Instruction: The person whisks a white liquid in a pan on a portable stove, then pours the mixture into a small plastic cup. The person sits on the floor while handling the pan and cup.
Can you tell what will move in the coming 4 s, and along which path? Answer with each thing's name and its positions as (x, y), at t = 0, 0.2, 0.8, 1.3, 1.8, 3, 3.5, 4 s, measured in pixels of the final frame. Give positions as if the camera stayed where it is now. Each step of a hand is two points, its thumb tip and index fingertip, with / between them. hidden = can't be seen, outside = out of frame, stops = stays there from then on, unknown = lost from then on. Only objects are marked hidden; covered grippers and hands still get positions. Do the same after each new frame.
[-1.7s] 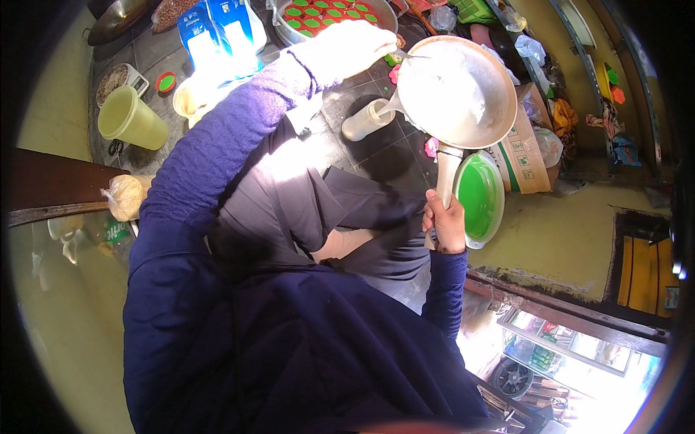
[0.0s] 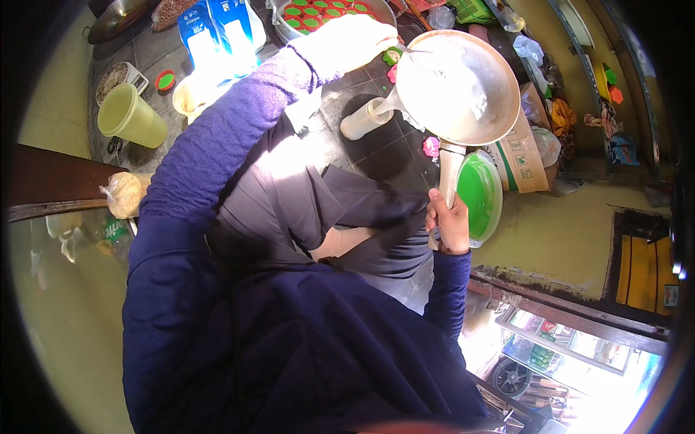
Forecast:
left hand: (392, 47)/(389, 36) (391, 47)/(390, 35) (390, 47)/(390, 35) (391, 47)/(389, 36) (390, 46)/(387, 35) (369, 45)/(371, 34) stops

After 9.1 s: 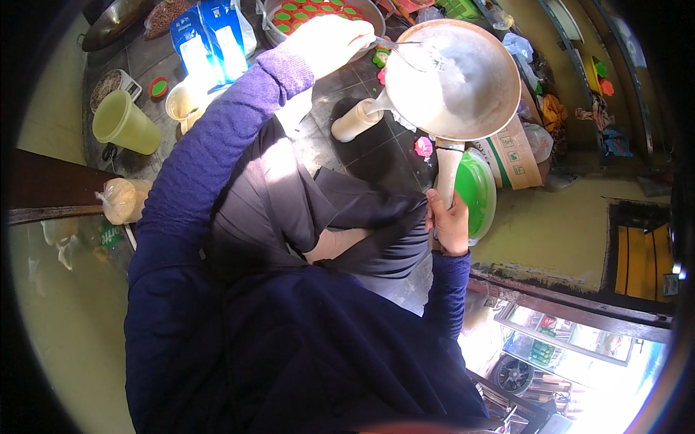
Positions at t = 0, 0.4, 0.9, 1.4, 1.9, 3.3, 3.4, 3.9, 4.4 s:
beige frying pan: hidden (451, 83) (450, 85) (443, 93) (440, 96) (434, 86) (434, 87) (435, 89) (440, 88)
wire whisk: (410, 51) (410, 51) (412, 51) (384, 44) (361, 50) (372, 97) (373, 98) (397, 91) (408, 54)
left hand: (364, 39)/(360, 36) (364, 39)/(362, 34) (364, 38)/(361, 34) (339, 41)/(336, 45) (328, 48)/(323, 48) (366, 73)/(354, 72) (359, 77)/(354, 74) (374, 52)/(354, 66) (368, 34)/(360, 39)

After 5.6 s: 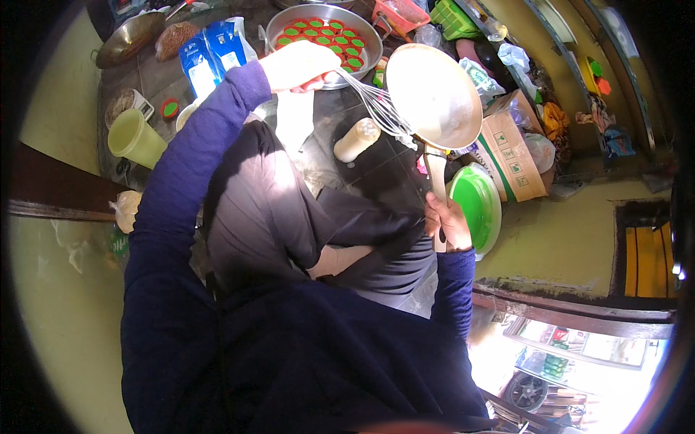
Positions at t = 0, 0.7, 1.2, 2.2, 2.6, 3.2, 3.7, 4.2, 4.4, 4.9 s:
beige frying pan: (433, 99) (438, 105) (444, 107) (362, 4) outside outside outside (243, 3) stops
wire whisk: (376, 105) (380, 72) (235, 7) stops
left hand: (337, 62)/(325, 81) (401, 65)/(390, 61) (378, 136)/(362, 123) (281, 177)/(278, 177) (246, 179)/(247, 181) (256, 178)/(254, 179) (255, 184)/(254, 181) (258, 196)/(258, 192) (258, 198)/(259, 193) (239, 173)/(241, 173)
right hand: (431, 192)/(434, 205) (420, 195)/(422, 205) (428, 196)/(435, 214) (401, 91)/(411, 108) (254, 12)/(255, 19) (242, 17)/(248, 21) (243, 21)/(248, 26) (242, 26)/(247, 34) (243, 35)/(251, 41) (222, 70)/(230, 56)

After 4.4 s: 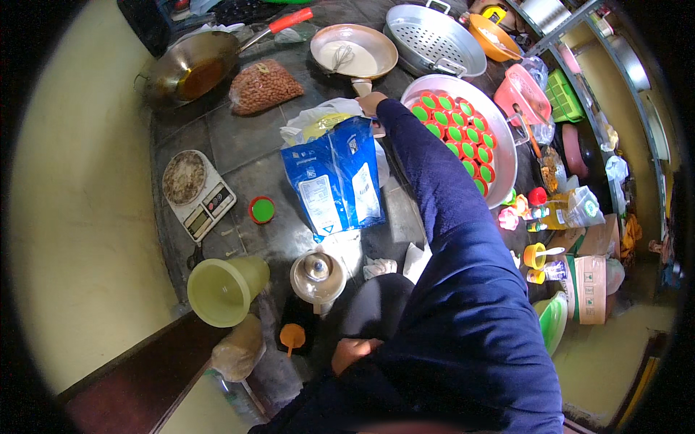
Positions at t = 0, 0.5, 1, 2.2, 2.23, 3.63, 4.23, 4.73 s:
orange nozzle bottle cap: (292, 336) (292, 336) (292, 336) (292, 336) (292, 336) (465, 345) (492, 290) (492, 289)
left hand: (381, 351)/(380, 343) (375, 346)/(373, 340) (381, 352)/(382, 346) (298, 300)/(288, 289) (302, 313)/(291, 303) (472, 368)/(492, 332) (465, 301)/(461, 287) (460, 296)/(467, 279)
right hand: (353, 98)/(362, 107) (385, 261)/(396, 235) (499, 308)/(502, 304) (439, 336)/(441, 334) (440, 337)/(441, 334) (474, 368)/(496, 346) (490, 305)/(504, 280) (485, 301)/(502, 281)

